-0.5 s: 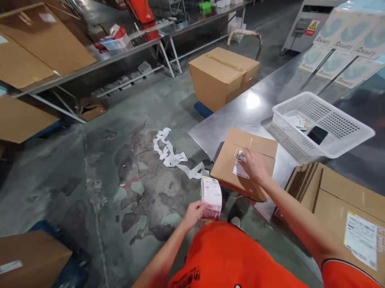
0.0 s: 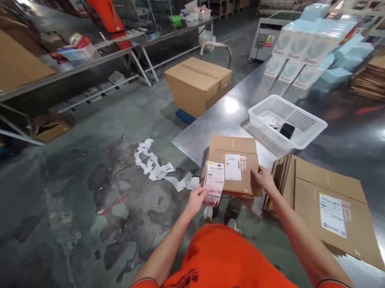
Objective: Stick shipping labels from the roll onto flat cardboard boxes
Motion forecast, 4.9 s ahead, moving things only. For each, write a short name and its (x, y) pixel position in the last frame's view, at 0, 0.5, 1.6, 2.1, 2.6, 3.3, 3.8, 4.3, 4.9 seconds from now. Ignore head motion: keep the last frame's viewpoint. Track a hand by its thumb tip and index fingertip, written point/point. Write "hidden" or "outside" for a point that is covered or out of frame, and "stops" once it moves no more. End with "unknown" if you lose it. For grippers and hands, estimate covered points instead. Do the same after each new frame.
strip of shipping labels: (214, 183) (251, 204) (207, 197) (214, 188) (221, 189) (231, 189) (243, 187) (244, 185) (240, 184)
flat cardboard box: (233, 164) (320, 203) (320, 198) (320, 198) hidden hidden hidden hidden hidden
flat cardboard box: hidden (232, 165) (232, 165) (246, 167) (328, 202) stops
left hand: (211, 189)/(213, 188) (249, 209)/(249, 210) (208, 207)/(209, 207) (220, 195)/(222, 194) unknown
right hand: (252, 168)/(254, 165) (338, 203)/(342, 189) (224, 166)/(225, 155) (276, 171)/(276, 167) (287, 201)/(282, 183) (232, 175)/(234, 179) (253, 165)/(252, 168) (252, 168)/(250, 172) (247, 168)/(245, 172)

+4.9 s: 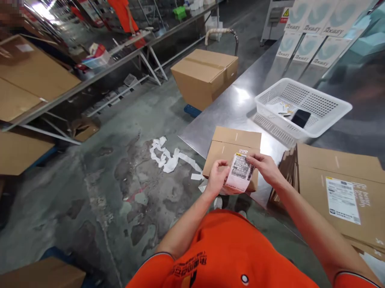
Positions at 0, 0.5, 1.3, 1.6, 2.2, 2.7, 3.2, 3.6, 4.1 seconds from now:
strip of shipping labels: (239, 174) (229, 191) (217, 185) (218, 180) (231, 176) (219, 159) (212, 152) (211, 154) (206, 157)
shipping label with dark print: hidden hidden hidden hidden (257, 150) (270, 100) (238, 137) (226, 148) (222, 151)
left hand: (232, 166)/(227, 163) (228, 181)/(229, 184) (217, 172)/(216, 179) (216, 173)/(215, 165) (222, 188)/(225, 186) (217, 162)/(221, 165) (208, 132)/(212, 131) (212, 141)/(213, 126) (204, 130)/(212, 133)
right hand: (244, 157)/(245, 162) (227, 167)/(225, 167) (218, 168)/(217, 172) (220, 173)/(221, 177) (258, 138)/(261, 142) (272, 95)/(279, 98) (229, 116)/(232, 118) (219, 129)/(224, 128) (215, 135)/(221, 134)

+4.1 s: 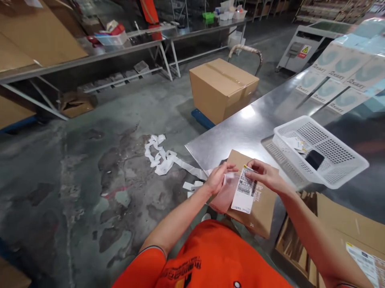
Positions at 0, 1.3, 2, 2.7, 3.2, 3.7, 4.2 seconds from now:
strip of shipping labels: (224, 192) (236, 203) (228, 204) (236, 271) (231, 241) (218, 205) (258, 251)
flat cardboard box: (248, 192) (248, 192) (248, 192) (248, 192) (248, 192) (248, 192) (366, 246)
shipping label with dark print: (244, 190) hidden (279, 147) stops
left hand: (229, 161)/(234, 164) (244, 192)/(241, 192) (205, 205)/(197, 182) (243, 271)/(233, 251) (230, 260)/(226, 249) (214, 206)/(216, 204) (255, 260)/(251, 253)

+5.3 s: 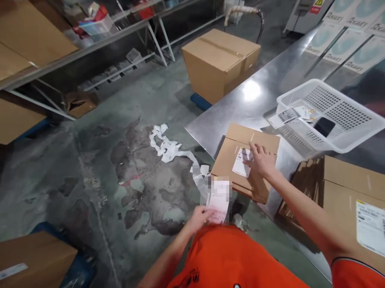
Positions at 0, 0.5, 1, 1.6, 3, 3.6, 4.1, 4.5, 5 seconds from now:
strip of shipping labels: (218, 202) (225, 177) (272, 225) (244, 211) (218, 186) (267, 235) (234, 194) (204, 186) (217, 184)
flat cardboard box: (247, 160) (248, 160) (370, 220) (375, 219) (375, 219) hidden hidden hidden hidden
flat cardboard box: hidden hidden (250, 169) (250, 169) (252, 167) (364, 212) stops
flat cardboard box: hidden hidden hidden hidden hidden (245, 165) (245, 165) (245, 165) (256, 172)
left hand: (216, 209)/(215, 212) (224, 186)/(222, 189) (272, 239)/(265, 241) (249, 204)/(244, 199) (225, 193)/(223, 191) (267, 243)/(260, 226) (232, 200)/(228, 203) (208, 191)/(208, 192) (222, 198)/(222, 199)
right hand: (245, 156)/(248, 144) (269, 169)/(273, 164) outside (250, 201)/(252, 204) (287, 182)/(292, 175) (280, 223)/(276, 214) (243, 172)/(244, 175) (231, 167)/(238, 155) (286, 190)/(295, 180)

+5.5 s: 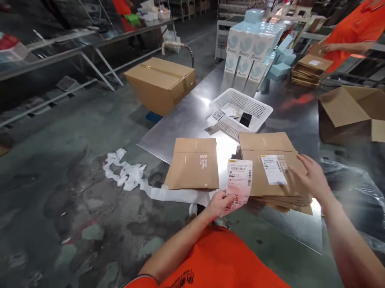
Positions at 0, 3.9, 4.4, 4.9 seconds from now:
strip of shipping labels: (238, 184) (253, 150) (253, 150) (237, 172)
stack of flat cardboard boxes: (272, 174) (280, 177) (274, 168) (278, 168)
right hand: (286, 166)/(288, 155) (315, 202)/(295, 199) (320, 177)/(295, 175) (338, 191)/(330, 182)

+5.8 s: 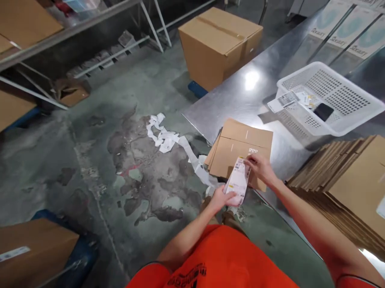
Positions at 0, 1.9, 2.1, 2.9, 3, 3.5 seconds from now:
strip of shipping labels: (236, 184) (259, 198) (246, 198) (200, 173) (208, 165) (231, 177)
left hand: (237, 188)/(235, 187) (260, 216)/(260, 214) (246, 205)/(242, 187) (206, 177)/(206, 178) (209, 169)/(208, 169) (236, 181)/(238, 180)
right hand: (242, 163)/(243, 167) (269, 191)/(261, 181) (253, 185)/(253, 189) (226, 153)/(232, 142) (223, 158)/(226, 147) unknown

